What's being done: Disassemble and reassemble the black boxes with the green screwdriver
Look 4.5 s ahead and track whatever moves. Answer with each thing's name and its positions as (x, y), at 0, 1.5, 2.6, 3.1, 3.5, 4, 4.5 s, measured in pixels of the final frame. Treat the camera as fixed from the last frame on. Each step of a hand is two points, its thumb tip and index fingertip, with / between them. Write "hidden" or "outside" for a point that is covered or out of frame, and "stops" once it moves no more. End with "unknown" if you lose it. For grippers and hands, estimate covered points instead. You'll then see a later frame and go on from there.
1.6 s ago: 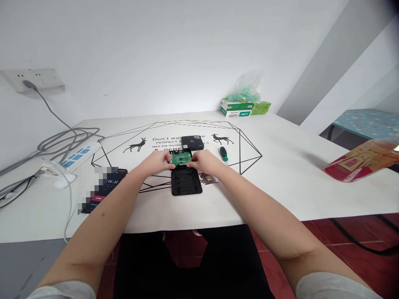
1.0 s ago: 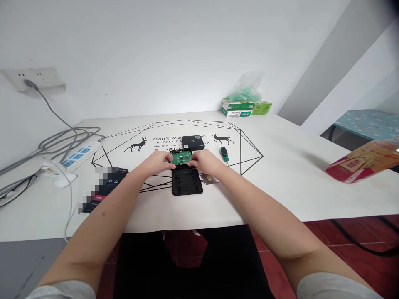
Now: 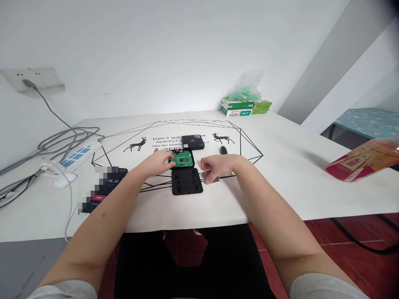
silver metal plate with yellow pad: (210, 177) (184, 178) (184, 180) (187, 181) stops
green and black screwdriver: (224, 151) (224, 151) (224, 151) (219, 149) (216, 148) (192, 146) (189, 150)
left hand: (175, 163)/(175, 161) (178, 185)/(180, 160) (178, 182)/(179, 162) (169, 160)/(172, 153) (156, 155)/(160, 155) (155, 153)/(157, 154) (157, 155)/(160, 155)
right hand: (206, 182)/(206, 169) (187, 188)/(187, 180) (185, 191)/(184, 181) (196, 156)/(199, 152) (213, 152)/(216, 149) (188, 149)/(195, 145) (183, 155)/(189, 149)

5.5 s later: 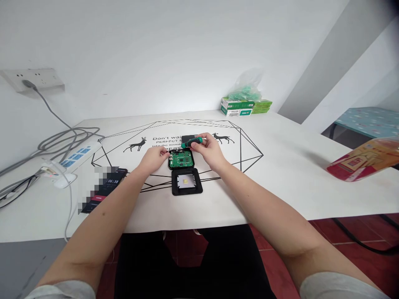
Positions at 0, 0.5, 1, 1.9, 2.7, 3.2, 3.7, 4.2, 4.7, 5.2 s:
green and black screwdriver: (194, 142) (195, 140) (195, 141) (185, 148) (178, 153) (180, 151) (182, 150) stops
left hand: (167, 154)/(167, 156) (166, 153)/(169, 154) (167, 155)/(171, 157) (177, 176)/(179, 179) (174, 176)/(178, 180) (164, 159)/(168, 161) (159, 159)/(162, 158) (161, 161)/(161, 157) (162, 160)/(161, 160) (162, 161)/(162, 161)
right hand: (189, 144)/(197, 139) (192, 141)/(199, 139) (191, 141)/(198, 138) (187, 154)/(181, 137) (177, 156)/(171, 140) (183, 152)/(176, 139) (185, 149)/(182, 141) (184, 151)/(188, 142) (184, 153)/(180, 141) (189, 148)/(182, 139)

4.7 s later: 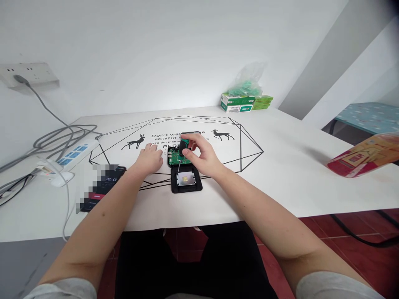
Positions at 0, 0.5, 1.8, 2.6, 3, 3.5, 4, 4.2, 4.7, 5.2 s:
left hand: (161, 158)/(160, 157) (161, 158)/(161, 159) (156, 159)/(161, 160) (157, 160)/(161, 160) (156, 160)/(162, 160) (156, 160)/(161, 160) (165, 152)/(166, 156) (172, 147)/(169, 152) (179, 152)/(173, 157) (172, 155)/(169, 158)
right hand: (183, 150)/(179, 138) (188, 145)/(181, 136) (184, 149)/(181, 141) (183, 150)/(183, 141) (185, 151)/(179, 140) (182, 151)/(183, 141) (183, 150)/(184, 139) (184, 152)/(181, 138) (180, 151)/(184, 137) (186, 147)/(187, 133)

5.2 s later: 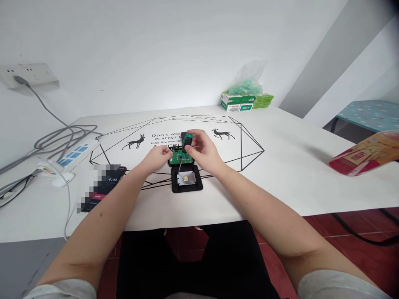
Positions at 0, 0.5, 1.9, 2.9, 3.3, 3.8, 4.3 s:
green and black screwdriver: (187, 143) (196, 137) (204, 130) (200, 133) (185, 147) (180, 156) (179, 158)
left hand: (172, 155)/(169, 157) (171, 157)/(171, 161) (183, 154)/(177, 159) (185, 166)/(178, 169) (179, 184)/(179, 185) (176, 184)/(180, 186) (168, 152)/(167, 149)
right hand: (187, 147)/(187, 133) (194, 140)/(197, 128) (205, 129)/(213, 116) (200, 133)/(203, 119) (186, 153)/(183, 135) (180, 161)/(175, 145) (172, 169)/(174, 151)

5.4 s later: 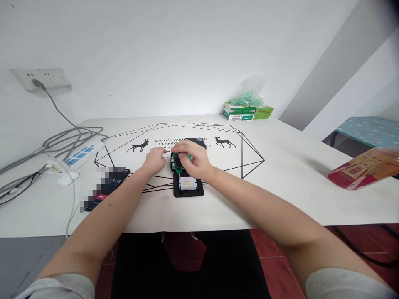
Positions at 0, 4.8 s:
right hand: (180, 153)/(170, 154) (172, 167)/(178, 155)

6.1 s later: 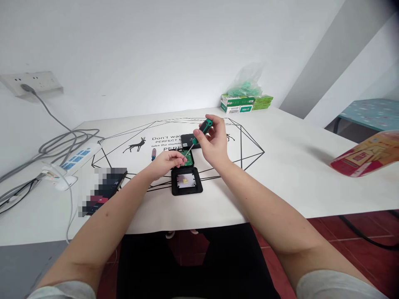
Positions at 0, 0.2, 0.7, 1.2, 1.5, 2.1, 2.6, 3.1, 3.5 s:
green and black screwdriver: (201, 132) (198, 133) (191, 144) (196, 142) (202, 135) (196, 142) (191, 152) stops
left hand: (186, 162)/(185, 163) (188, 166)/(187, 167) (191, 174)/(193, 178) (191, 169)/(193, 174) (191, 166)/(192, 170) (193, 174)/(196, 176) (193, 176)/(196, 180) stops
right hand: (195, 131)/(203, 118) (191, 137)/(197, 119) (185, 152)/(185, 137) (189, 149)/(192, 135) (195, 140)/(200, 124) (191, 148)/(190, 134) (188, 158)/(184, 146) (192, 155)/(187, 146) (191, 155)/(190, 145)

